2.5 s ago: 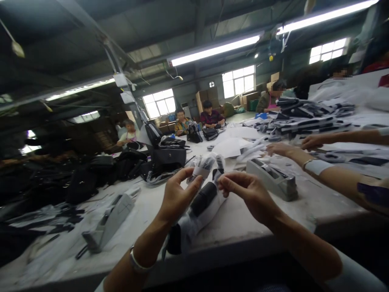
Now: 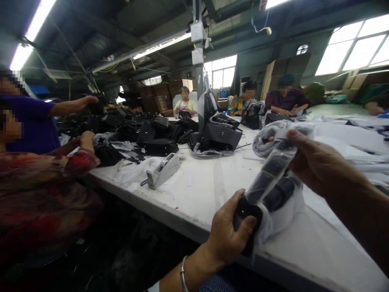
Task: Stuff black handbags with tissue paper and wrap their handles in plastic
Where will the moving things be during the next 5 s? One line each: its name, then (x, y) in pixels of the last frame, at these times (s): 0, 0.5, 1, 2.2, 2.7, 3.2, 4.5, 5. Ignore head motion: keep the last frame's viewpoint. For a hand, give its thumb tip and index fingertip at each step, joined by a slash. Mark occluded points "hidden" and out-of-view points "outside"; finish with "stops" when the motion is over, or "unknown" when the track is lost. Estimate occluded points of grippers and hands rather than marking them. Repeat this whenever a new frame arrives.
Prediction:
black handbag with tissue and plastic-wrapped handle: (274, 195) (274, 203) (275, 208) (274, 215) stops
brown and white hang tag with string: hidden hidden hidden hidden outside outside (222, 184) (226, 185)
brown and white hang tag with string: hidden hidden hidden hidden outside outside (248, 172) (248, 172)
left hand: (255, 222)/(243, 191) (227, 195)/(230, 193) (212, 170)/(213, 169) unknown

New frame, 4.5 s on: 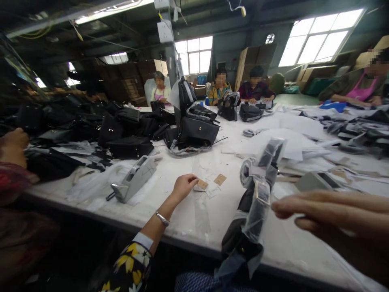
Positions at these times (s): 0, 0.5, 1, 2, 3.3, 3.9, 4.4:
brown and white hang tag with string: (201, 186) (206, 184) (224, 181) (325, 262) (354, 261) (372, 263) (288, 269)
left hand: (198, 180)/(198, 181) (219, 169)/(217, 166) (224, 149)/(222, 145) outside/(302, 244) (313, 224)/(293, 203) (326, 279)/(312, 248) (325, 233)/(293, 227)

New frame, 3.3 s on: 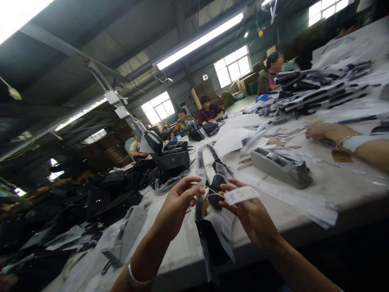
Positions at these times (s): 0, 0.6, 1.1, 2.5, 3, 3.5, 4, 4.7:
brown and white hang tag with string: (238, 195) (239, 191) (198, 219) (204, 227) (231, 221) (233, 222) (230, 221) (223, 215)
left hand: (200, 187)/(199, 181) (216, 212)/(215, 201) (204, 188)/(204, 195) (203, 183)/(206, 191) (221, 217)/(223, 210) (224, 209)/(224, 205) (199, 186)/(200, 189) (210, 192)/(216, 200)
right hand: (233, 193)/(231, 180) (242, 196)/(242, 197) (245, 196)/(241, 197) (212, 231)/(211, 228) (227, 216)/(225, 217) (234, 220)/(228, 210) (230, 218)/(224, 207) (225, 224)/(215, 211)

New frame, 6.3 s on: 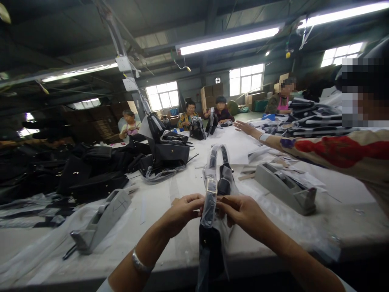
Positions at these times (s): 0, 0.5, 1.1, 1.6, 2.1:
black handbag with tissue and plastic-wrapped handle: (216, 215) (216, 232) stops
brown and white hang tag with string: (221, 207) (242, 219) (211, 219) (198, 219) (205, 241)
left hand: (207, 200)/(208, 207) (186, 209)/(189, 209) (212, 211)/(211, 198) (193, 221)/(194, 204) (204, 273)/(221, 271)
right hand: (218, 203)/(215, 211) (238, 222)/(234, 220) (209, 211)/(204, 178) (219, 217)/(204, 195) (208, 199)/(197, 193)

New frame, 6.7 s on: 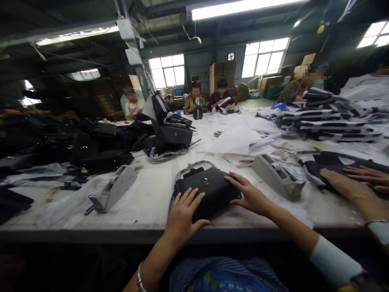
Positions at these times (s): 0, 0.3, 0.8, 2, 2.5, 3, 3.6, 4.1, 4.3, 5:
black handbag with open flap and gold clasp: (205, 191) (210, 195) (207, 194) (207, 199) stops
white tissue paper sheet: (232, 141) (232, 141) (232, 141) (232, 141) (229, 139) (214, 137) (201, 191) (203, 191) (203, 192) (206, 191)
left hand: (203, 216)/(201, 192) (199, 217)/(202, 196) (194, 210)/(208, 202) (204, 219)/(212, 207) unknown
right hand: (233, 197)/(227, 177) (242, 205)/(236, 190) (230, 203)/(215, 198) (221, 157)/(220, 157) (229, 145)/(229, 144) (221, 132)/(223, 131) (215, 206)/(200, 200) (214, 213)/(200, 201) (211, 214)/(200, 202) (217, 197)/(207, 194)

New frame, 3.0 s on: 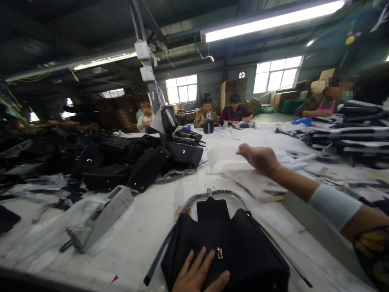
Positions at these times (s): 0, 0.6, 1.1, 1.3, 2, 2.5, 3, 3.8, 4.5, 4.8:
white tissue paper sheet: (230, 159) (211, 249) (213, 250) (214, 251) (220, 252) (218, 253) (219, 248) (217, 223) (214, 212) (213, 208)
right hand: (239, 153)/(241, 151) (234, 279)/(208, 259) (232, 289)/(209, 259) (227, 291)/(209, 261) (236, 259)/(220, 249) (234, 265)/(220, 259) (244, 269)/(220, 252) (238, 258)/(222, 228) (226, 222)/(227, 215) (227, 219)/(228, 215)

